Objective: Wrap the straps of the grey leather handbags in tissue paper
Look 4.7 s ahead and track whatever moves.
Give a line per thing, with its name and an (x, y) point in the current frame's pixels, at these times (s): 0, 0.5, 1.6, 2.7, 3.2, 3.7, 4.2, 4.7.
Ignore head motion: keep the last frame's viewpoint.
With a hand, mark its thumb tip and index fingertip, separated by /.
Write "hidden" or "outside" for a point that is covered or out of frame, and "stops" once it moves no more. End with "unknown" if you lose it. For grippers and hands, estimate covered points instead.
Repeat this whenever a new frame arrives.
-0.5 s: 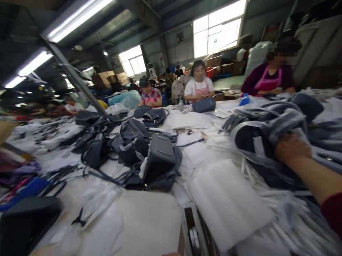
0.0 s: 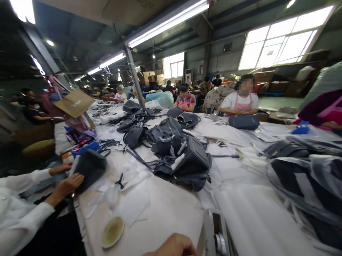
grey leather handbag with gold zipper: (90, 169) (90, 169) (210, 161) (155, 247) (143, 254) (147, 223) (157, 230) (142, 248)
left hand: outside (171, 207)/(175, 210) (148, 183)/(152, 181) unknown

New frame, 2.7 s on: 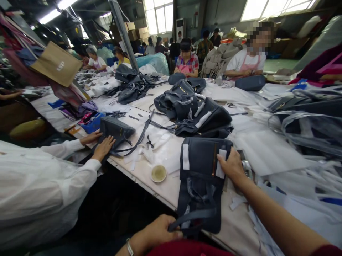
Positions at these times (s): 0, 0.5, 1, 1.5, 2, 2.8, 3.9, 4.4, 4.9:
grey leather handbag with gold zipper: (203, 171) (212, 171) (222, 160) (226, 168) (205, 170) (198, 161) (199, 162) (201, 162) (204, 162)
right hand: (219, 155)/(227, 146) (173, 176)/(168, 166) (165, 143)/(163, 144) (136, 150)/(133, 144) (186, 196)/(180, 190) outside outside/(180, 244) (188, 246)/(188, 238) outside

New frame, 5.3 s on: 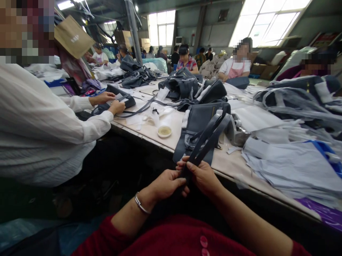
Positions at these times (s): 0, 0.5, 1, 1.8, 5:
left hand: (188, 180)/(187, 186) (186, 177)/(185, 184) (169, 135)/(166, 131) (147, 121)/(148, 122) (148, 125)/(146, 120)
right hand: (190, 159)/(188, 155) (185, 158)/(183, 155) (188, 151)/(188, 150) (188, 148)/(186, 149) unknown

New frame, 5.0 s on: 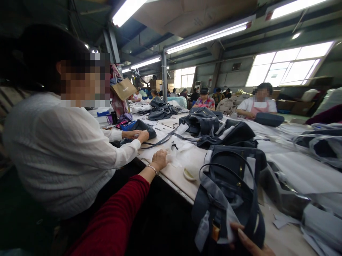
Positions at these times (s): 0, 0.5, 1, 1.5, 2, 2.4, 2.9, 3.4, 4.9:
grey leather handbag with gold zipper: hidden hidden (233, 192) (235, 190) (240, 189) stops
white tissue paper strip: (171, 155) (165, 156) (166, 158) (185, 213) (214, 240) (215, 237) (217, 232) (220, 242) (222, 247)
left hand: (168, 162)/(166, 155) (164, 157)/(162, 156) (163, 162)/(164, 157) (188, 222)/(185, 220) (221, 243)/(214, 236) (220, 235)/(209, 227) (208, 240)/(208, 215) (211, 231)/(214, 209) (214, 245)/(212, 245)

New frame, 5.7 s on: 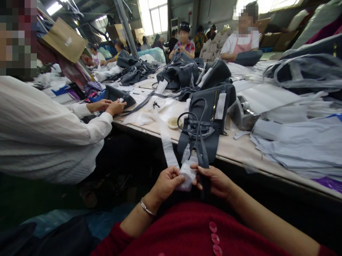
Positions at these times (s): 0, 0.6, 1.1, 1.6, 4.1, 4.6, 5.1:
white tissue paper strip: (184, 174) (192, 173) (192, 172) (190, 157) (178, 193) (179, 180) (173, 171)
left hand: (185, 177)/(179, 177) (187, 181)/(184, 172) (186, 184)/(182, 177) (173, 168)/(173, 170) (167, 177)/(174, 177) (178, 162)/(182, 164) (161, 150)/(163, 150)
right hand: (198, 168)/(192, 168) (207, 161)/(200, 159) (211, 160)/(205, 158) (218, 157)/(209, 153) unknown

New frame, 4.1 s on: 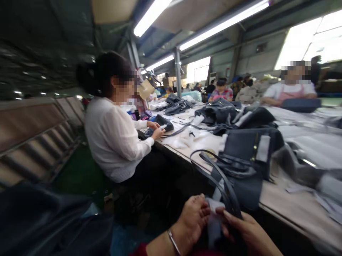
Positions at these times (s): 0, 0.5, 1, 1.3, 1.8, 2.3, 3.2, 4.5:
white tissue paper strip: (214, 217) (215, 206) (208, 196) (210, 195) (222, 203) (221, 202) (217, 204) (221, 205)
left hand: (204, 195)/(210, 200) (214, 187)/(218, 191) (198, 171)/(199, 172) (203, 171)/(204, 174) (233, 199)/(234, 204) (228, 198)/(228, 200) (223, 201)/(223, 201) (225, 202)/(227, 204)

